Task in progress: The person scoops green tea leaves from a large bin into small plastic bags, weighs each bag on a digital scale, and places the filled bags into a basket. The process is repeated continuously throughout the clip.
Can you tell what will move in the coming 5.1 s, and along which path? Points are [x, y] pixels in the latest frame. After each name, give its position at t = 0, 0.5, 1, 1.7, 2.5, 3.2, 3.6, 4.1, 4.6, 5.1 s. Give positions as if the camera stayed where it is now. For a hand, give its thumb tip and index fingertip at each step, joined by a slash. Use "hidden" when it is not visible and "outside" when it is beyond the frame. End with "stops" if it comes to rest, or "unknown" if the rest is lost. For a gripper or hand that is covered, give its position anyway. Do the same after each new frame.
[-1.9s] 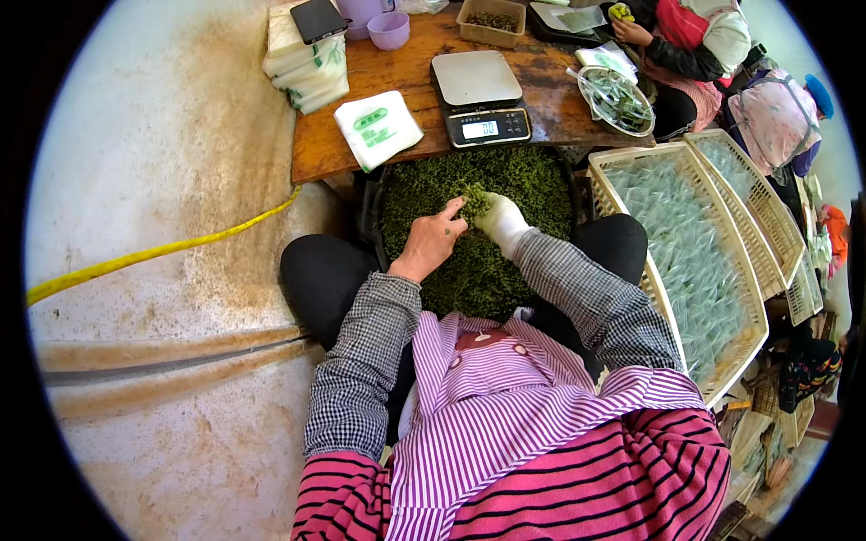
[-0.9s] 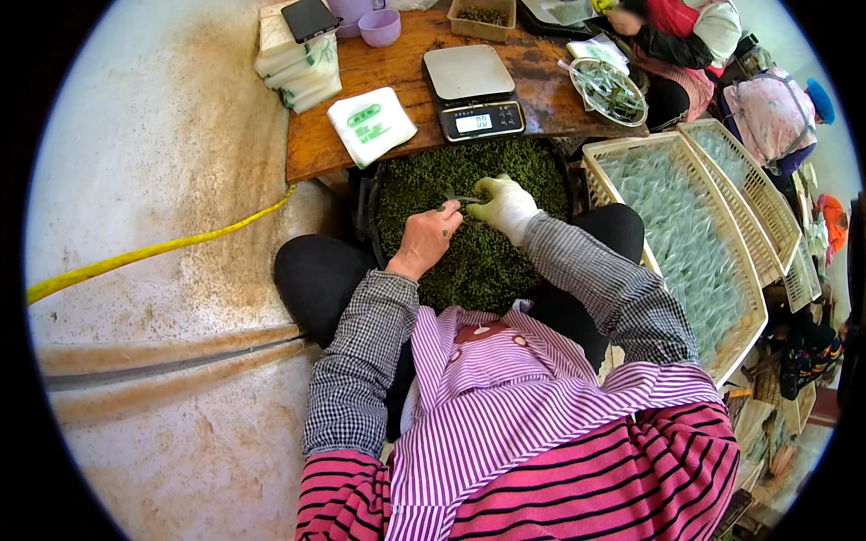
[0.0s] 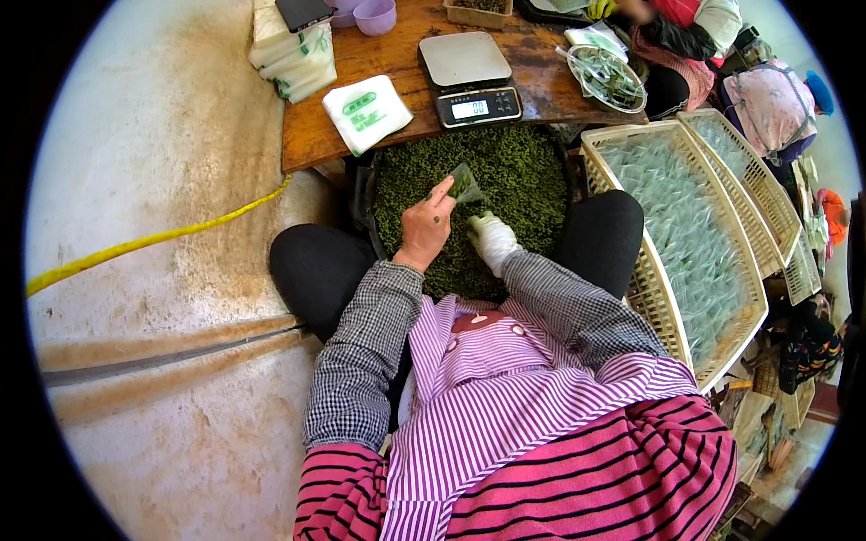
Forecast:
small clear plastic bag: [464, 185] [448, 192] [462, 202] [466, 208] [472, 67] [466, 71] stops
handful of green tea leaves: [476, 216] [446, 174] [467, 184] hidden hidden hidden hidden hidden hidden hidden
left hand: [450, 203]/[448, 205] [444, 215]/[449, 211] [453, 217]/[455, 214] [455, 223]/[459, 222] [476, 212]/[476, 192] [438, 166]/[435, 157] [463, 113]/[462, 114] [471, 102]/[468, 111] [466, 100]/[469, 112] [464, 193]/[470, 203]
right hand: [470, 237]/[472, 223] [461, 179]/[461, 152] [489, 216]/[471, 183] [488, 216]/[466, 194] [502, 70]/[485, 45] [492, 174]/[495, 168] [481, 106]/[488, 107] [476, 80]/[476, 68] [473, 91]/[476, 84] [500, 203]/[501, 199]

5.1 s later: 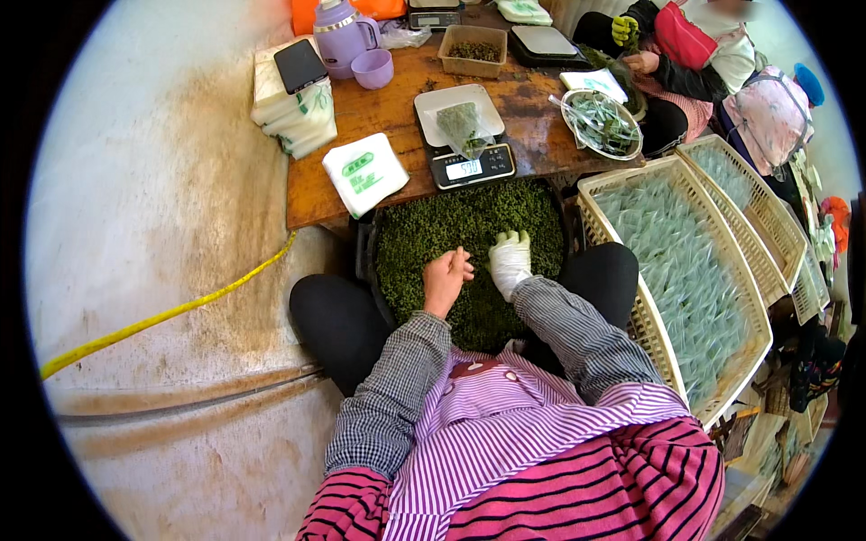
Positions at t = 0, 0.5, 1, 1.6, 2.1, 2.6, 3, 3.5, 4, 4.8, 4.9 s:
small sprig of green tea leaves: hidden [499, 240] [494, 242] [483, 250] [489, 259] [446, 236] [468, 243] [485, 258] [480, 262] [472, 268] [473, 265]
left hand: [461, 250]/[468, 258] [456, 269]/[460, 270] [485, 253]/[484, 238] [477, 253]/[474, 250] [477, 266]/[472, 265] [443, 243]/[450, 246] [465, 252]/[474, 254] [477, 265]/[480, 270] [467, 269]/[470, 271] stops
right hand: [499, 255]/[500, 251] [496, 238]/[499, 234] [503, 242]/[497, 239] [489, 255]/[491, 247] [510, 217]/[512, 222] [469, 140]/[466, 131] [474, 247]/[464, 238] [495, 243]/[496, 241] [466, 145]/[464, 133] [480, 269]/[478, 261] [482, 263]/[481, 251]

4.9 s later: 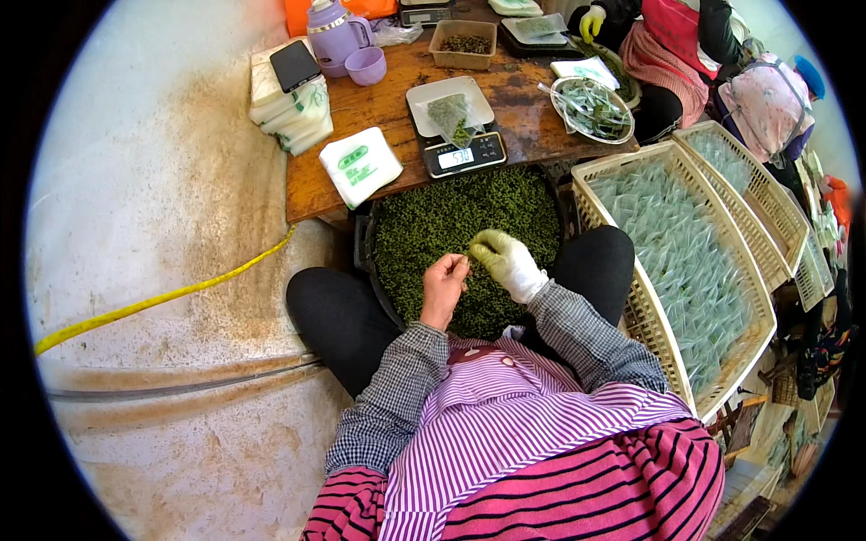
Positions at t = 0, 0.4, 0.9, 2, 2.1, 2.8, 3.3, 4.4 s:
small clear plastic bag: [452, 118] [453, 128] [480, 245] [556, 229] [563, 230] [686, 244] [754, 318] hidden
left hand: [466, 259]/[471, 263] [444, 210]/[427, 176] [463, 245]/[467, 243] [553, 209]/[558, 215] [567, 211]/[571, 218] [697, 228]/[699, 234] [660, 364]/[678, 350] [377, 176]/[364, 178]
right hand: [477, 249]/[476, 238] [472, 122]/[474, 120] [499, 257]/[483, 246] [554, 257]/[547, 245] [561, 257]/[555, 249] [689, 262]/[728, 230] [761, 316]/[759, 318] [627, 228]/[628, 211]

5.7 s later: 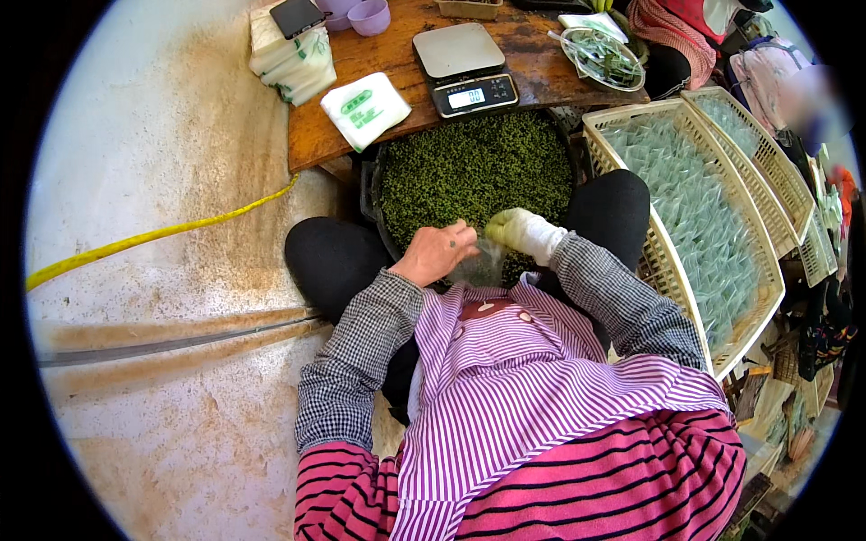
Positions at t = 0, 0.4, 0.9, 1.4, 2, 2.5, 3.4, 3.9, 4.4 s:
small clear plastic bag: [478, 262] [415, 188] [450, 190] [440, 198] [457, 211] [466, 212] [463, 204] [460, 196] [475, 202]
handful of green tea leaves: hidden hidden [481, 142] [464, 185] [467, 192] [470, 205] hidden hidden hidden
left hand: [472, 246]/[463, 235] [405, 193]/[396, 192] [447, 196]/[453, 192] [454, 214]/[458, 211] [455, 220]/[458, 220] [460, 219]/[456, 221] [463, 220]/[471, 215] [462, 212]/[466, 208] [461, 212]/[468, 207]
right hand: [487, 225]/[488, 224] [461, 225]/[464, 189] [496, 133]/[486, 116] [472, 207]/[464, 167] [477, 207]/[464, 183] [472, 210]/[472, 198] [486, 197]/[488, 196] [477, 194]/[481, 189] [479, 195]/[483, 194]

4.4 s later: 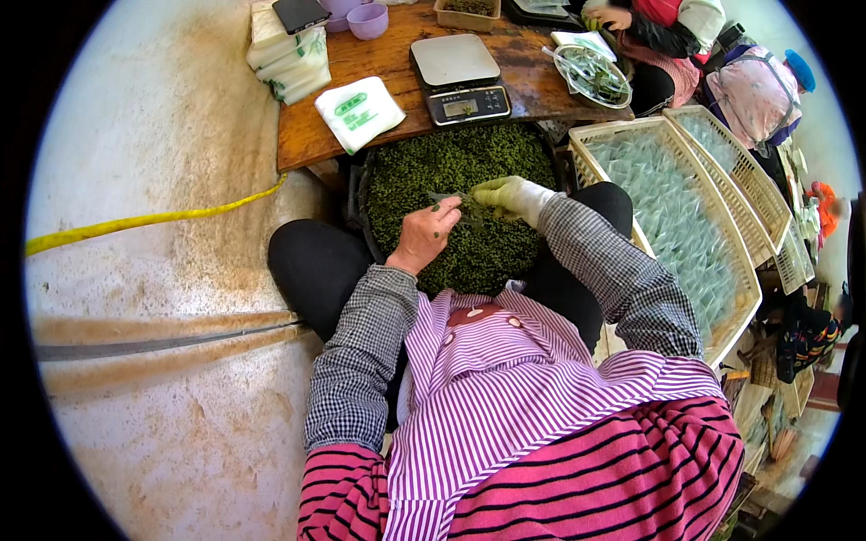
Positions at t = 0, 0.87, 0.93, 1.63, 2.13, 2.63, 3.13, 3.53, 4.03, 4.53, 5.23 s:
small clear plastic bag: [463, 210] [454, 199] [449, 194] [451, 204] [465, 211] [468, 208] [471, 180] [457, 72] stops
handful of green tea leaves: hidden hidden hidden [477, 186] [460, 201] [452, 202] [455, 200] [459, 210] [471, 211] [485, 120] hidden
left hand: [449, 220]/[456, 215] [436, 203]/[437, 200] [435, 197]/[434, 194] [447, 211]/[448, 211] [451, 223]/[460, 216] [456, 221]/[455, 220] [466, 220]/[459, 207] [469, 224]/[462, 222] [463, 203]/[464, 220] [466, 110]/[463, 119] [465, 105]/[465, 110]
right hand: [467, 203]/[470, 203] [468, 211]/[472, 198] [462, 231]/[466, 217] [489, 184]/[480, 163] [489, 220]/[479, 197] [483, 206]/[467, 184] [500, 165]/[487, 149] [477, 75]/[476, 60] [475, 219]/[467, 205] [502, 119]/[499, 117] [473, 97]/[476, 82]

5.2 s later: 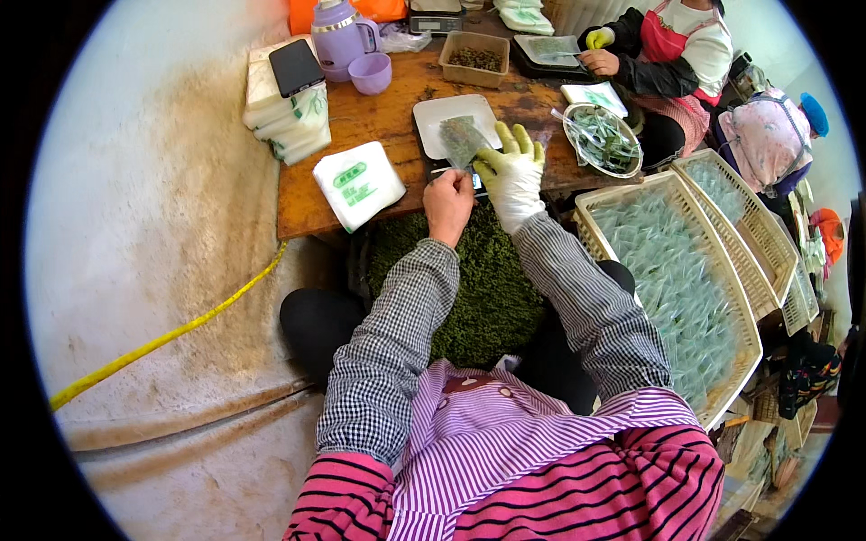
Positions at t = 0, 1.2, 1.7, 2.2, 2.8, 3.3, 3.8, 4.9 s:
small sprig of green tea leaves: hidden hidden [461, 239] [492, 230] [486, 236] [478, 160] hidden hidden
left hand: [468, 177]/[468, 181] [444, 280]/[443, 278] [435, 282]/[435, 280] [446, 283]/[445, 281] [483, 248]/[491, 253] [459, 267]/[465, 274] [461, 269]/[468, 276] [463, 261]/[456, 265]
right hand: [477, 169]/[481, 152] [490, 261]/[497, 252] [464, 244]/[467, 237] [501, 240]/[503, 230] [499, 236]/[496, 231] [479, 167]/[484, 165] [503, 205]/[497, 176] [481, 277]/[478, 275]

